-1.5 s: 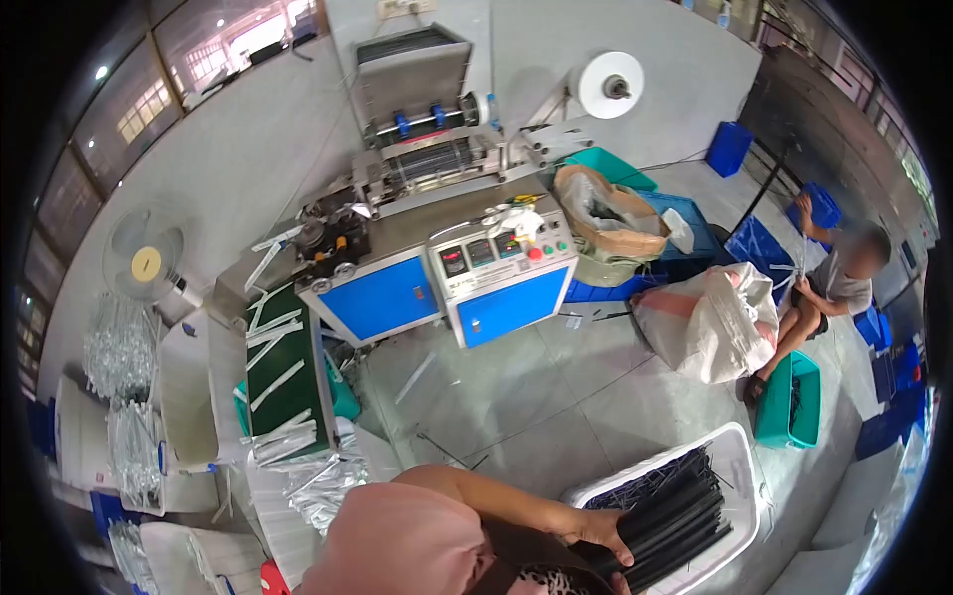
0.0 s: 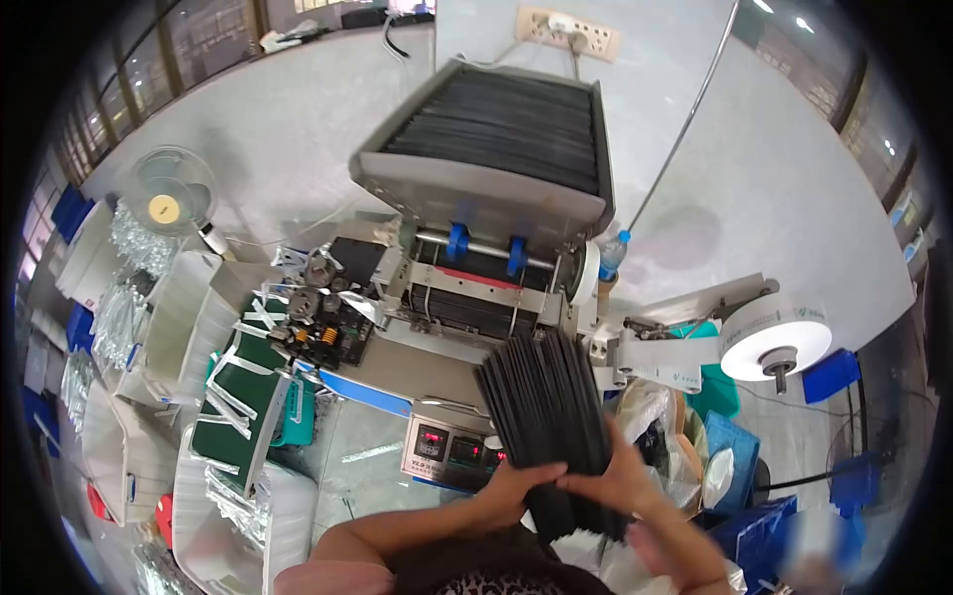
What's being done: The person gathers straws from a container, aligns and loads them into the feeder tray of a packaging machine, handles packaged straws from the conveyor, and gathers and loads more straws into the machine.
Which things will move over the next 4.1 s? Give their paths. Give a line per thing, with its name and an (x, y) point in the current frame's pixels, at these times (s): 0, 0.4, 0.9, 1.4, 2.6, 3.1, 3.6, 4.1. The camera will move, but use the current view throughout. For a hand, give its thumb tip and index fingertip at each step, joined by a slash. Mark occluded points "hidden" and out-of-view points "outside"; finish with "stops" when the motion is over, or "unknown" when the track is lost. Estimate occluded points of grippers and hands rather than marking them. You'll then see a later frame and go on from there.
bundle of black straws: (551, 431) (517, 125) (499, 118) (497, 120) (487, 112) (485, 92) (499, 104) (507, 105)
left hand: (562, 473)/(558, 452) (525, 112)/(532, 116) (484, 101)/(484, 137) (474, 109)/(498, 107) (411, 116)/(399, 76) (427, 122)/(396, 76) (427, 127)/(394, 81) (467, 90)/(445, 72)
right hand: (560, 484)/(600, 415) (549, 153)/(520, 93) (501, 90)/(499, 94) (491, 96)/(493, 90) (517, 165)/(477, 92) (529, 139)/(508, 82) (523, 136)/(507, 79) (476, 156)/(496, 89)

